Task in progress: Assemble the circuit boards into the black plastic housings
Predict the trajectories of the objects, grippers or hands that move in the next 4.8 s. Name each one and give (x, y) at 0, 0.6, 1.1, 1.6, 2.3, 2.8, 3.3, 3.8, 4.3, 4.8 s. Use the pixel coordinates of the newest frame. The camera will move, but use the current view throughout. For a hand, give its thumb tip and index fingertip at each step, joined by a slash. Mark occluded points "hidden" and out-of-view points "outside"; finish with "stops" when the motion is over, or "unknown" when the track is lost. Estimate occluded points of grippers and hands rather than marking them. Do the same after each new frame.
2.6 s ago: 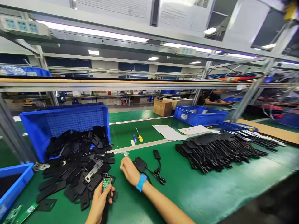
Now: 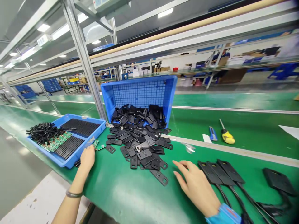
green circuit board with black cables: (99, 148) (178, 160) (178, 153) (171, 155) (163, 160) (159, 163) (159, 163) (158, 162) (165, 171) (165, 171)
black plastic housing base: hidden hidden hidden (164, 151) (164, 160) (160, 162) (160, 162) (160, 162) (164, 171) (163, 171)
left hand: (92, 151)/(95, 150) (147, 141)/(152, 138) (152, 125)/(150, 123) (172, 159)/(166, 144) (168, 162)/(166, 151) (163, 158)/(161, 154) (162, 157)/(160, 155) (164, 158)/(162, 155) (171, 175)/(174, 176) (169, 176)/(173, 176)
right hand: (176, 171)/(173, 163) (175, 164)/(167, 160) (182, 160)/(176, 170) (186, 163)/(180, 152) (177, 168)/(170, 162) (166, 173)/(170, 178) (168, 171)/(171, 183) (165, 171)/(172, 182) (171, 170)/(167, 170) (170, 169)/(168, 173)

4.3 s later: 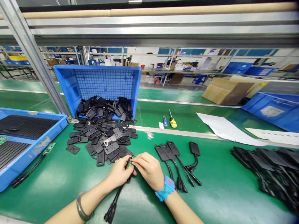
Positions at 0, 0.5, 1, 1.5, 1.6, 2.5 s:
green circuit board with black cables: (130, 162) (129, 162) (127, 156) (127, 154) (129, 155) hidden
black plastic housing base: (128, 164) (128, 163) (127, 157) (127, 156) (129, 156) (133, 160)
black plastic housing cover: hidden hidden hidden (137, 138) (139, 145) (135, 159)
left hand: (134, 166)/(136, 165) (133, 166)/(136, 166) (134, 157)/(133, 155) (136, 159)/(133, 154) (138, 163)/(135, 157) (141, 169)/(140, 163)
right hand: (134, 162)/(131, 162) (133, 161)/(132, 164) (139, 132)/(142, 131) (143, 137)/(141, 136) (145, 140)/(141, 139) (139, 150)/(138, 148)

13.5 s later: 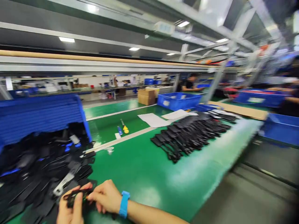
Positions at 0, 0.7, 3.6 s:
left hand: (82, 190)/(78, 187) (86, 194)/(87, 187) (87, 193)/(86, 188)
right hand: (86, 196)/(91, 207) (102, 192)/(101, 197) (108, 159)/(110, 161)

